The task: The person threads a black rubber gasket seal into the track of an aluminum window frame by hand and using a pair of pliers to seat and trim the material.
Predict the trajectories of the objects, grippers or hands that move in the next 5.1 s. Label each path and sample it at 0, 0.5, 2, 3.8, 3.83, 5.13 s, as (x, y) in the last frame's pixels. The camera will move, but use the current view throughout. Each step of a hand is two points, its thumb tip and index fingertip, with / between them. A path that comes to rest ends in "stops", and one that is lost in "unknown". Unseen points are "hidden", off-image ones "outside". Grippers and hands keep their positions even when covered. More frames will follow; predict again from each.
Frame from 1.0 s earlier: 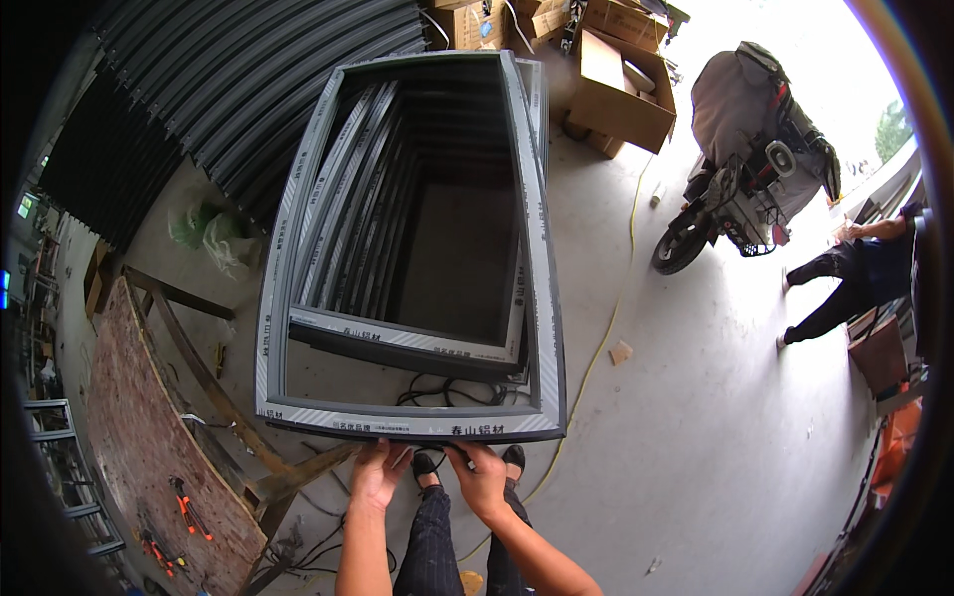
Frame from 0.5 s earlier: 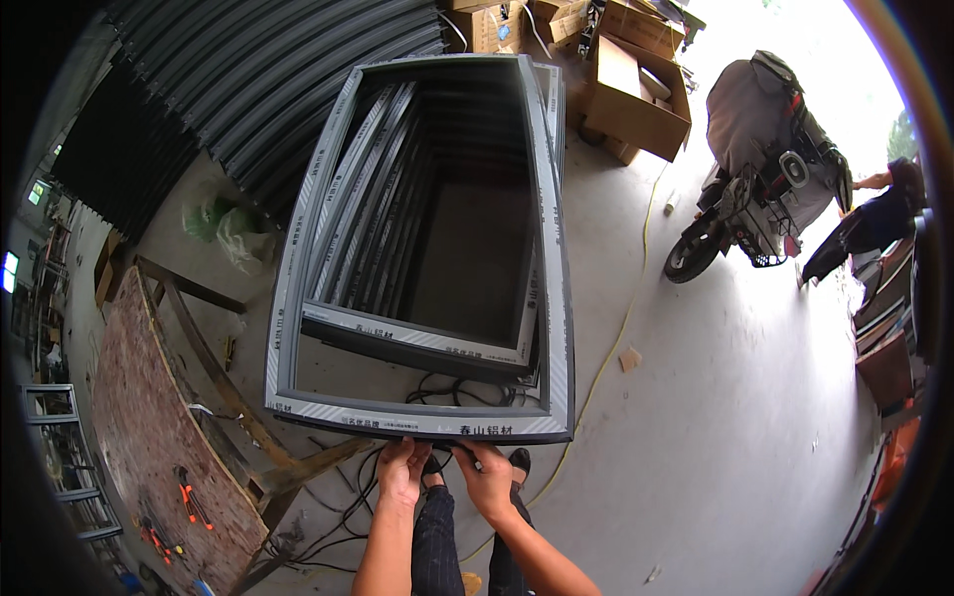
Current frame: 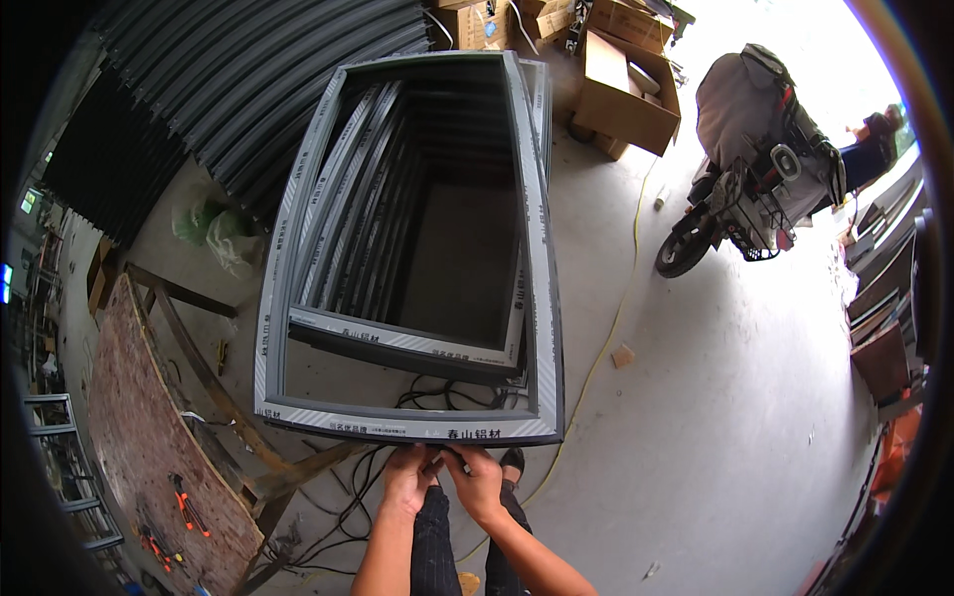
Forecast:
grey aluminum window frame: (413, 249) (410, 250) (404, 292) (408, 305) (408, 304) (411, 312)
left hand: (420, 445)/(420, 440) (437, 446)/(438, 443) (459, 441)/(461, 441) (466, 439)/(472, 444) (464, 439)/(472, 444) (456, 444)/(462, 442)
right hand: (447, 455)/(451, 443) (460, 456)/(463, 449) (488, 441)/(484, 449) (493, 439)/(490, 447) (494, 440)/(490, 448) (502, 447)/(503, 446)

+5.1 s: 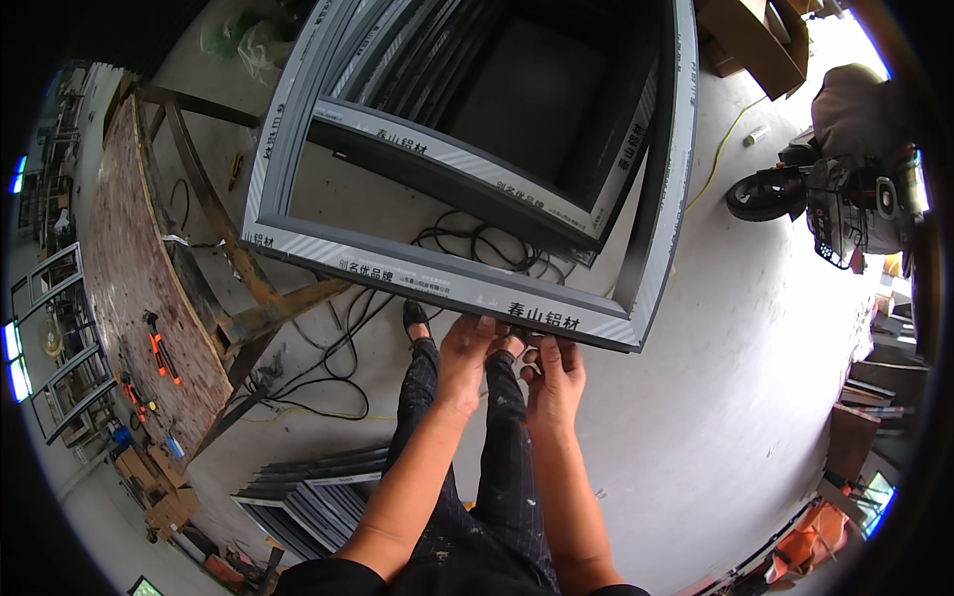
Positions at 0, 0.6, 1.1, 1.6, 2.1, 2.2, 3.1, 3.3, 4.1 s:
grey aluminum window frame: (480, 131) (479, 137) (476, 132) (475, 138) (461, 134) (461, 134) (458, 75) (474, 61) (492, 65)
black rubber gasket strip: (432, 307) (434, 306) (432, 303) (436, 306) (417, 304) (423, 303) (316, 286) (355, 302) (430, 302)
left hand: (491, 316)/(497, 314) (507, 322)/(506, 313) (503, 321)/(508, 315) (511, 322)/(509, 318) (473, 308)/(473, 310) (480, 311)/(477, 309) (316, 279)/(337, 283) (370, 326)/(390, 331) (489, 303)/(534, 283)
right hand: (546, 337)/(545, 335) (529, 323)/(533, 324) (530, 320)/(531, 324) (524, 319)/(527, 327) (533, 359)/(530, 353) (533, 354)/(533, 344) (468, 249)/(489, 265) (474, 252)/(496, 268) (642, 92)/(660, 90)

